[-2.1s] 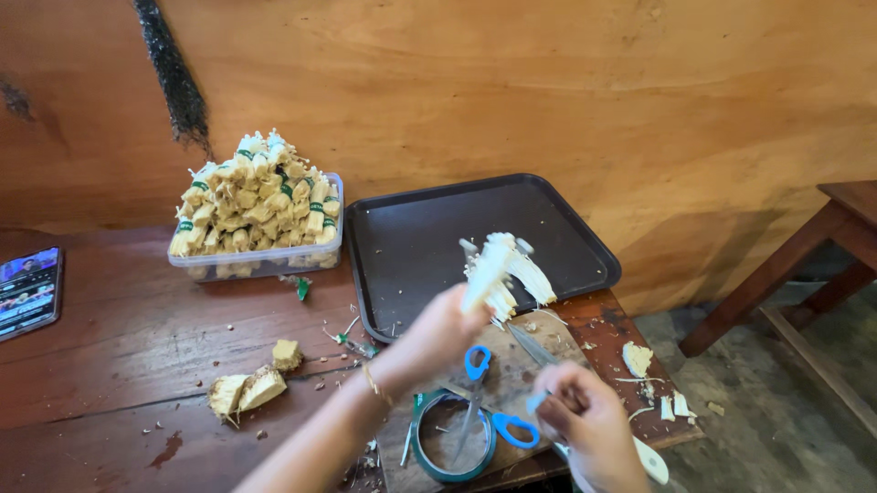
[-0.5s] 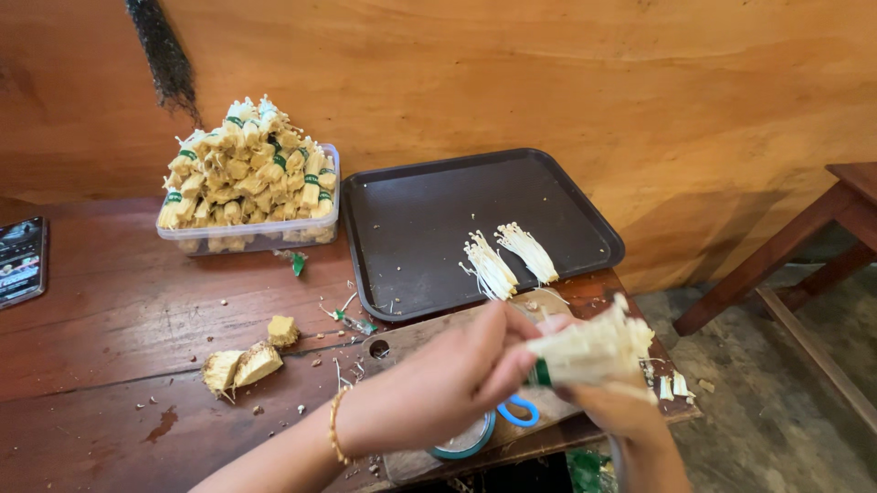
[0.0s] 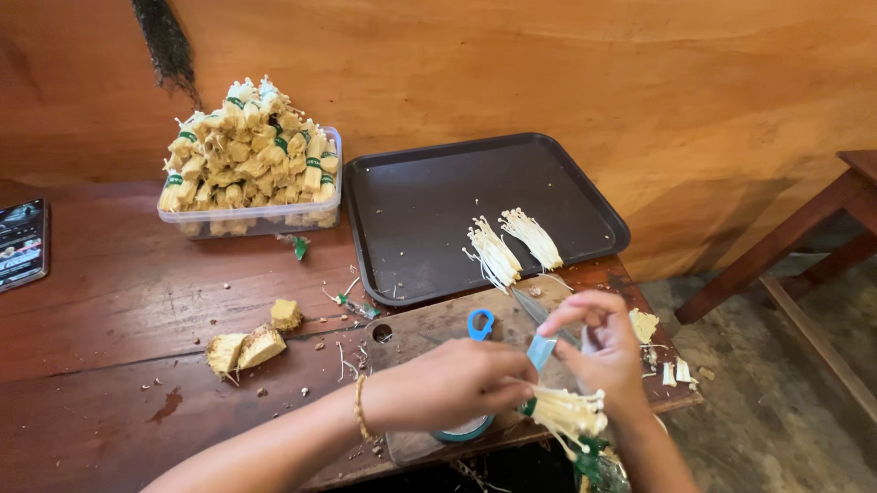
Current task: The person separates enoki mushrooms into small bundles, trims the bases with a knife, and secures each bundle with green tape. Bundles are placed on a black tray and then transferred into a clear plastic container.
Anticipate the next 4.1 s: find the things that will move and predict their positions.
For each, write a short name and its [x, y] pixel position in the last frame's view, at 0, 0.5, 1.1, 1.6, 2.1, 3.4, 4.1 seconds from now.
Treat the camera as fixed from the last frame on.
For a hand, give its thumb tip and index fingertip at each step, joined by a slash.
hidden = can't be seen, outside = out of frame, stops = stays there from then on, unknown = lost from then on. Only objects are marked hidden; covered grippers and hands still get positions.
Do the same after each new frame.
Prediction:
enoki mushroom bundle: [559, 409] [532, 383] [510, 344] [506, 350] [489, 342] [526, 357] [571, 360]
strip of green tape: [534, 377] [505, 374] [504, 343] [498, 347] [484, 338] [511, 349] [555, 358]
left hand: [531, 403]/[529, 394] [511, 366]/[512, 330] [502, 339]/[490, 294] [499, 355]/[492, 307] [483, 339]/[474, 293] [499, 357]/[498, 343] [536, 380]/[543, 352]
right hand: [542, 346]/[566, 308] [579, 309]/[622, 264] [524, 373]/[524, 350] [516, 376]/[523, 349] [502, 369]/[501, 348] [516, 379]/[517, 370] [558, 359]/[568, 359]

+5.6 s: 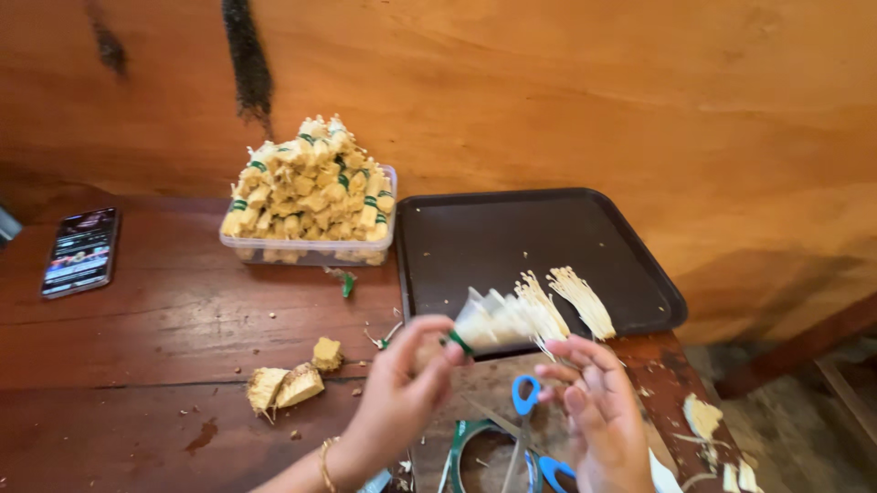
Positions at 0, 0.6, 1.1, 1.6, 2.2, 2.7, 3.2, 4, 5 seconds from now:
enoki mushroom bundle: [491, 325] [327, 121] [320, 132] stops
blue-handled scissors: [525, 437] [525, 437] [519, 438] [547, 460] [582, 430] [582, 430] [582, 430] [568, 409] [524, 410]
roll of green tape: [495, 461] [495, 461] [495, 461] [495, 461] [493, 484] outside outside [537, 467] [537, 467]
strip of green tape: [460, 342] [370, 199] [324, 125] stops
strip of green tape: hidden hidden hidden hidden hidden [515, 456] [527, 475] [433, 390] [448, 392]
left hand: [459, 354]/[459, 336] [355, 119]/[322, 91] [419, 420]/[445, 384] [438, 461]/[442, 410] [451, 454]/[457, 435] [502, 438]/[496, 430] [494, 423]/[489, 420] [405, 346]/[399, 349] [409, 344]/[402, 347]
right hand: [573, 387]/[571, 338] [610, 373]/[606, 341] outside/[508, 403] [552, 464]/[558, 390] outside/[513, 479] outside outside [575, 432]/[575, 401] [560, 455]/[528, 391]

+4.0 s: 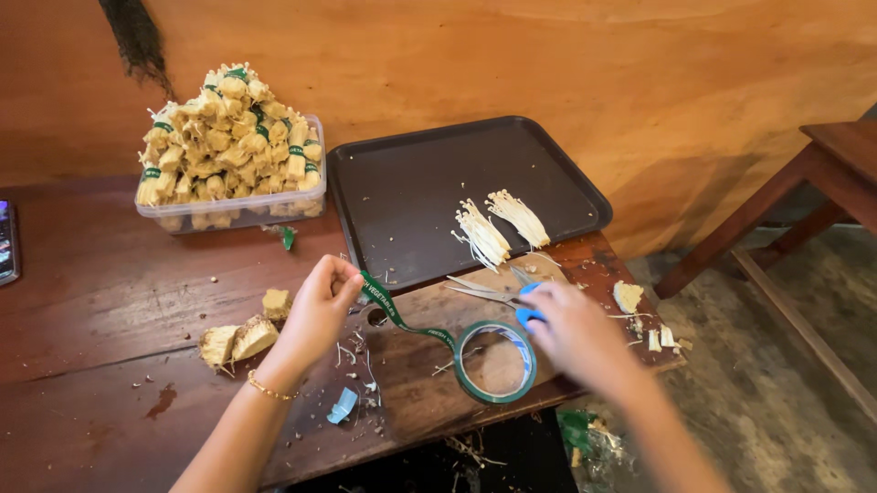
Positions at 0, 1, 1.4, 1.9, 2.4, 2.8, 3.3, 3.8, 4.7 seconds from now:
enoki mushroom bundle: [482, 234] [482, 234] [482, 234] [482, 234] [482, 234] [482, 234] [491, 237] [500, 240] [465, 229]
blue-handled scissors: [510, 299] [475, 309] [474, 313] [477, 315] [474, 331] [464, 329] [472, 329] stops
strip of green tape: [393, 315] [405, 309] [405, 307] [408, 303] [422, 280] [459, 248] [567, 267] [630, 287] [663, 441]
left hand: [360, 279]/[355, 283] [362, 272]/[356, 276] [353, 267]/[357, 274] [369, 260]/[371, 265] [393, 220]/[389, 224] [436, 189]/[431, 192] [554, 199]/[544, 195] [517, 229]/[476, 239] [454, 240]/[442, 225]
right hand: [523, 326]/[521, 300] [512, 346]/[479, 300] [508, 338]/[482, 303] [505, 337]/[495, 309] [504, 363]/[490, 312] [494, 356]/[469, 312] [549, 237]/[536, 224] [631, 263]/[617, 281] [663, 435]/[658, 441]

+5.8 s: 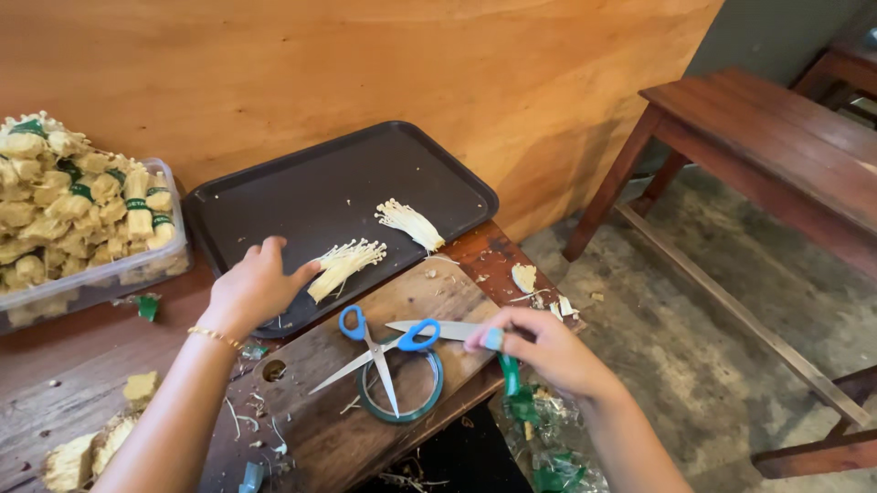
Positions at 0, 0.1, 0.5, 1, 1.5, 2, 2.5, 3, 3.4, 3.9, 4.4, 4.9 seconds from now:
enoki mushroom bundle: [344, 267] [344, 267] [344, 267] [324, 259] [335, 258] [343, 254] [367, 242] [422, 328] [435, 345] [416, 322] [446, 432] [428, 420]
strip of green tape: [507, 364] [495, 336] [423, 241] [353, 246] [394, 232] [548, 375] [455, 394] [425, 376] [407, 418] [390, 369] [400, 429] [377, 401]
left hand: [318, 268]/[277, 243] [308, 274]/[270, 253] [286, 293]/[266, 267] [335, 284]/[284, 245] [344, 281]/[297, 233] [320, 260]/[315, 256] [367, 294]/[371, 296] [396, 416]/[392, 362] [378, 400]/[410, 363] [357, 360]/[362, 347] [380, 426]/[387, 414] [379, 410]/[384, 390]
right hand: [490, 338]/[476, 343] [479, 317]/[466, 321] [404, 212]/[398, 219] [355, 247]/[360, 253] [389, 228]/[385, 231] [549, 350]/[537, 354] [451, 372]/[448, 376] [404, 374]/[408, 374] [410, 378]/[407, 366] [414, 382]/[400, 373] [406, 381]/[403, 370] [404, 349]/[393, 344]

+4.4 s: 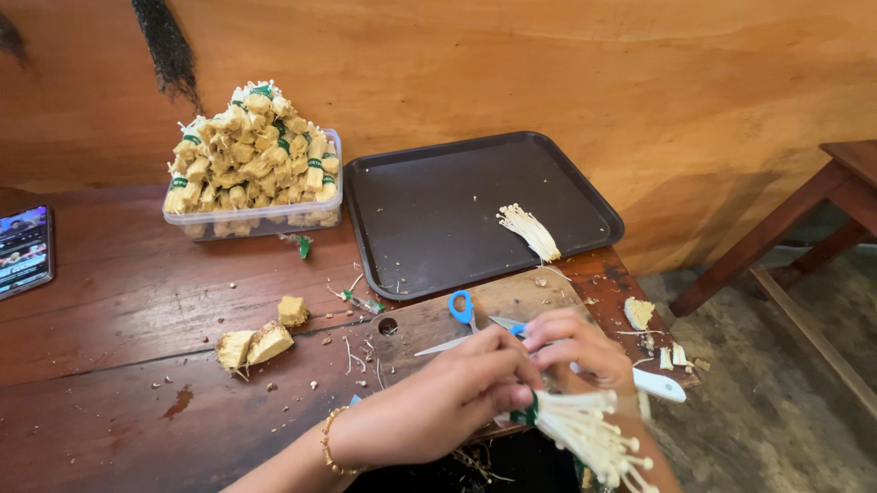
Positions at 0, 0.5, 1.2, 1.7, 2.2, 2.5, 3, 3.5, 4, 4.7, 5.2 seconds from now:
enoki mushroom bundle: [575, 422] [551, 410] [502, 342] [510, 326] [514, 315] [515, 338] [522, 352] [465, 294] [225, 45] [239, 91] [239, 91]
strip of green tape: [526, 408] [512, 376] [497, 342] [496, 322] [498, 315] [492, 339] [496, 354] [443, 302] [222, 54] [239, 89] [239, 89]
left hand: [522, 393]/[527, 388] [514, 384]/[520, 369] [496, 331]/[485, 295] [500, 340]/[486, 295] [487, 334]/[480, 288] [496, 361]/[492, 318] [481, 365]/[488, 343] [446, 319]/[437, 291] [229, 78]/[200, 35] [380, 340]/[389, 300] [462, 457]/[466, 434]
right hand: [529, 373]/[532, 361] [544, 340]/[538, 332] [518, 363]/[510, 332] [516, 342]/[509, 315] [506, 334]/[510, 327] [513, 336]/[513, 336] [515, 322]/[504, 346] [477, 294]/[471, 284] [534, 289]/[522, 271] [539, 390]/[502, 358] [513, 342]/[490, 310]

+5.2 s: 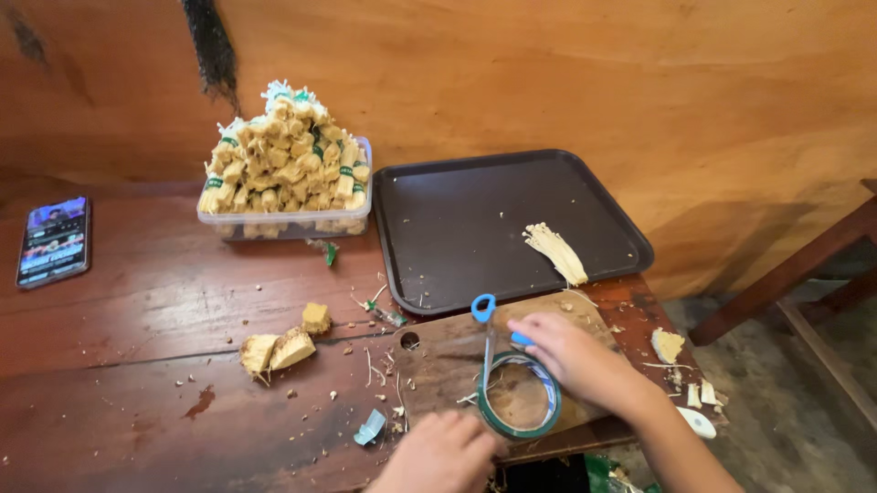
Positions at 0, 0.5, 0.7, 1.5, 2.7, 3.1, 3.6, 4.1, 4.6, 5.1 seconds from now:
blue-handled scissors: [493, 336] [518, 315] [518, 315] [518, 315] [518, 315] [523, 299] [554, 272] [551, 330] [519, 342] [520, 348]
roll of green tape: [518, 394] [519, 388] [517, 402] [539, 397] [541, 373] [539, 361] stops
left hand: [481, 472]/[487, 448] [433, 380]/[439, 361] [453, 396]/[454, 367] [494, 383]/[490, 371] [387, 312]/[390, 315] [396, 309]/[400, 312] [407, 286]/[407, 291] [395, 310]/[398, 312] [402, 295]/[405, 300] [396, 287]/[395, 292]
right hand: [537, 358]/[515, 325] [499, 449]/[508, 401] [531, 456]/[527, 433] [535, 461]/[545, 437] [509, 417]/[520, 392] [559, 327]/[532, 284] [574, 290]/[570, 281] [586, 368]/[557, 323] [552, 372]/[526, 346] [548, 378]/[545, 355]

